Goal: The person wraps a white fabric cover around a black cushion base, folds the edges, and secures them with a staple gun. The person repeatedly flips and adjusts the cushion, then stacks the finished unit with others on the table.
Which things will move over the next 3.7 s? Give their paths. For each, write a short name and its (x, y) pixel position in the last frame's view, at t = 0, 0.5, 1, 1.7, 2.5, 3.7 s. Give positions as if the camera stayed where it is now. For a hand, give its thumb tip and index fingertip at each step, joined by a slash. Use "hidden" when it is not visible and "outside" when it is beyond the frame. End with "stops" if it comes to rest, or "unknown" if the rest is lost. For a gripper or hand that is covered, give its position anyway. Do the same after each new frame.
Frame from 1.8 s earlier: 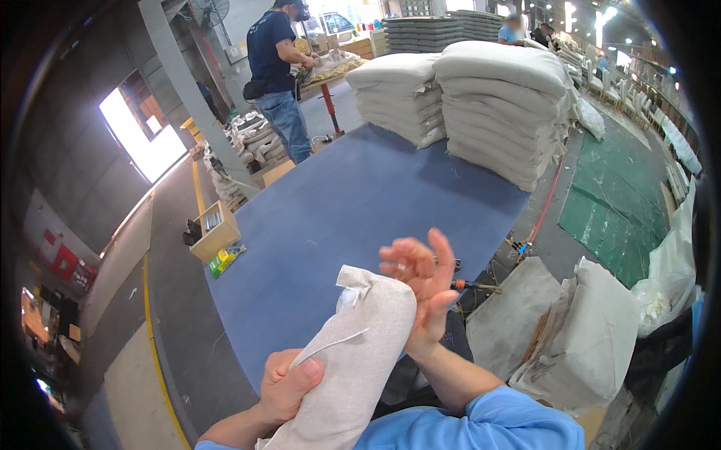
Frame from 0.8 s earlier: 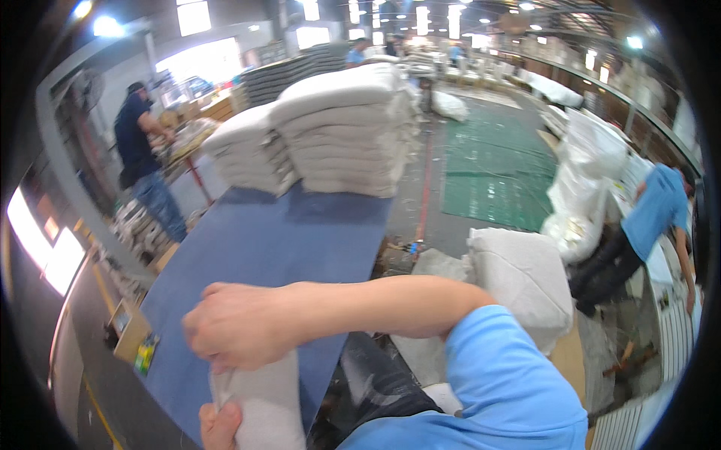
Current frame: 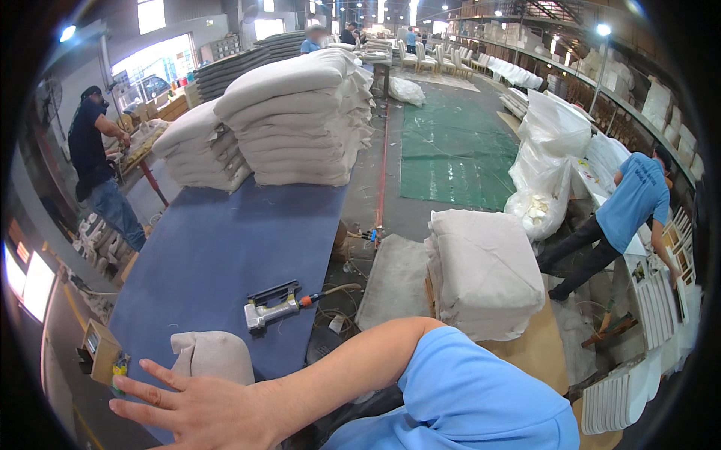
white fabric-covered cushion with black base: (216, 362) (222, 403) (213, 412) (195, 417) (199, 429) (202, 428)
left hand: (188, 422)/(202, 416) (182, 415)/(195, 407) (197, 415)/(210, 415) (230, 389)/(229, 398) stops
right hand: outside (268, 359)/(262, 337) (209, 397)/(188, 422) (211, 328)/(207, 333) (223, 374)/(230, 357) (223, 325)/(212, 328)

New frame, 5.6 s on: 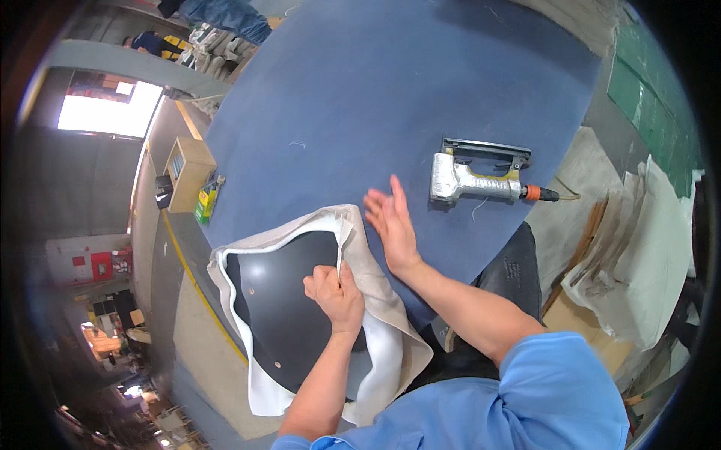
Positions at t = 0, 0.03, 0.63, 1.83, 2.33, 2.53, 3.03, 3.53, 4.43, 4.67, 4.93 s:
white fabric-covered cushion with black base: (302, 318) (301, 317) (301, 301) (296, 321) (300, 325) (301, 319) stops
silver pneumatic staple gun: (479, 177) (479, 177) (479, 177) (479, 177) (469, 163) (471, 163) (447, 206) (394, 233) stops
left hand: (347, 265)/(348, 278) (346, 266)/(348, 279) (347, 273)/(351, 285) (357, 253)/(359, 261) stops
right hand: (390, 189)/(389, 172) (393, 174)/(392, 159) (387, 181)/(375, 167) (375, 247)/(376, 219) (480, 189)/(485, 175) (477, 181)/(480, 166) (442, 218)/(437, 204) (399, 249)/(378, 225) stops

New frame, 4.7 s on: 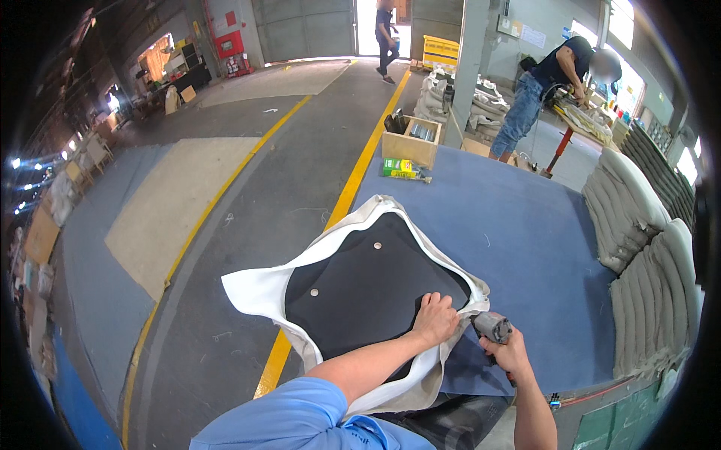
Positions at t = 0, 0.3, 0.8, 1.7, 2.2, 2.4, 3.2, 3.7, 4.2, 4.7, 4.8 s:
white fabric-covered cushion with black base: (363, 299) (363, 299) (362, 299) (370, 298) (367, 298) (364, 299) (371, 300) (369, 303) (375, 299) (395, 269) (416, 246)
silver pneumatic staple gun: (492, 331) (493, 330) (493, 332) (497, 331) (486, 321) (483, 319) (533, 336) (533, 366) stops
left hand: (458, 316)/(450, 318) (458, 317)/(450, 319) (459, 316)/(450, 319) (456, 315)/(447, 318) (457, 317)/(451, 319) (460, 317)/(451, 321) (465, 313)/(457, 308) (423, 292)/(417, 281) (344, 226)/(334, 233) (315, 163)/(313, 169) (306, 132)/(308, 137)
right hand: (481, 341)/(487, 318) (482, 341)/(487, 317) (483, 343)/(489, 319) (484, 343)/(490, 320) (476, 336)/(482, 312) (474, 334)/(479, 312) (525, 344)/(542, 317) (484, 353)/(487, 342) (464, 322)/(457, 320) (507, 293)/(496, 293) (544, 271)/(533, 265)

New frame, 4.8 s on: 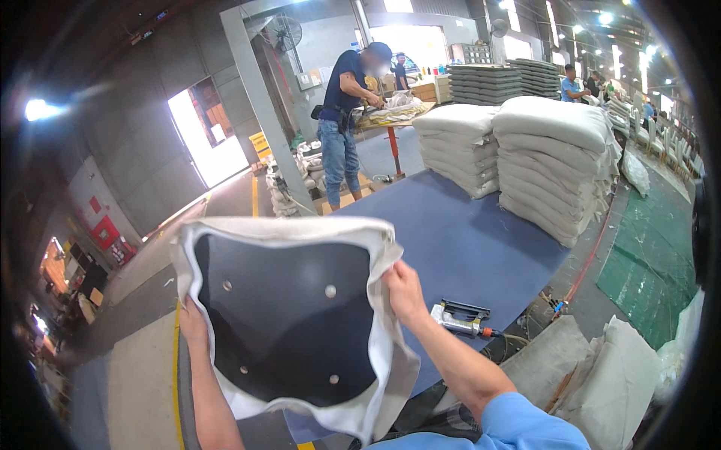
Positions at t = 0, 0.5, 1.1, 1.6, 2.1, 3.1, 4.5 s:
white fabric-covered cushion with black base: (291, 321) (310, 310) (307, 306) (306, 348) (338, 429) (329, 382) (337, 375)
left hand: (186, 294)/(192, 295) (226, 353)/(213, 326) (164, 329)/(181, 306) (176, 383)/(189, 355) outside/(227, 436) (254, 403)/(251, 393) (278, 428)/(288, 429)
right hand: (385, 265)/(379, 268) (421, 241)/(395, 237) (413, 251)/(380, 221) (469, 292)/(404, 282) (465, 374)/(438, 360) (420, 337)/(410, 333) (428, 364)/(424, 369)

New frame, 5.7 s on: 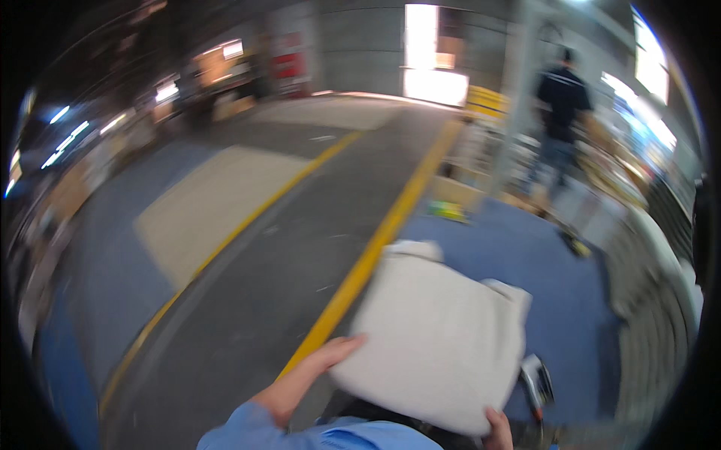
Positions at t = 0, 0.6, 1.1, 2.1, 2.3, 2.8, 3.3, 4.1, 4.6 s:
white fabric-covered cushion with black base: (434, 337) (429, 317) (468, 300) (553, 234) (615, 187) (676, 193) (668, 235) (661, 227) (661, 227)
left hand: (364, 335)/(366, 349) (383, 326)/(364, 334) (398, 286)/(395, 304) (516, 201)/(486, 190) (628, 121)/(586, 108) (539, 236)/(520, 219) (446, 330)/(438, 317) (442, 326)/(445, 305) (444, 327)/(448, 308)
right hand: (488, 409)/(482, 399) (528, 373)/(510, 390) (560, 340)/(541, 350) (602, 308)/(582, 307) (646, 288)/(633, 275) (685, 220)/(683, 231) (674, 261)/(667, 271) (581, 397)/(573, 399) outside

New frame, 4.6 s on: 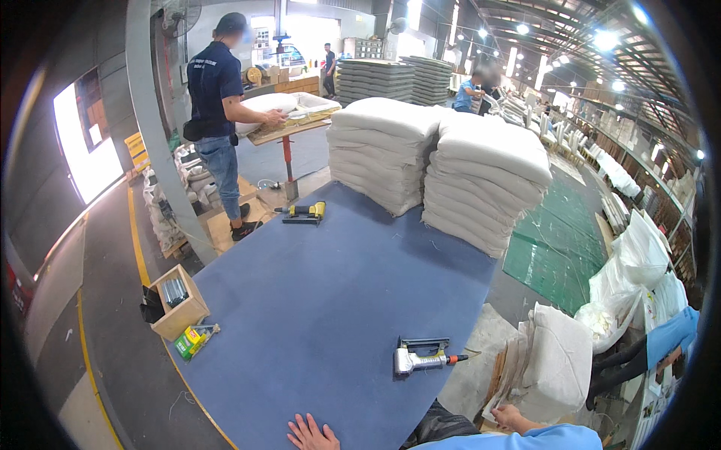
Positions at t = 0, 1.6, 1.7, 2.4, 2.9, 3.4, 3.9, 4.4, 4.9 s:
white fabric-covered cushion with black base: (385, 114) (401, 113) (391, 119) stops
left hand: (327, 424)/(307, 412) (319, 425)/(299, 410) (321, 431)/(300, 417) (326, 430)/(306, 417) (315, 422)/(297, 413) (332, 440)/(316, 430) (331, 440)/(316, 430) (329, 438)/(314, 429) outside/(320, 449)
right hand: (490, 410)/(492, 416) (432, 128)/(432, 128) (420, 147)/(412, 149) (383, 411)/(388, 408) (381, 402)/(383, 396) (513, 397)/(514, 395) (494, 435)/(495, 434) (492, 438)/(494, 436) (556, 384)/(543, 390)

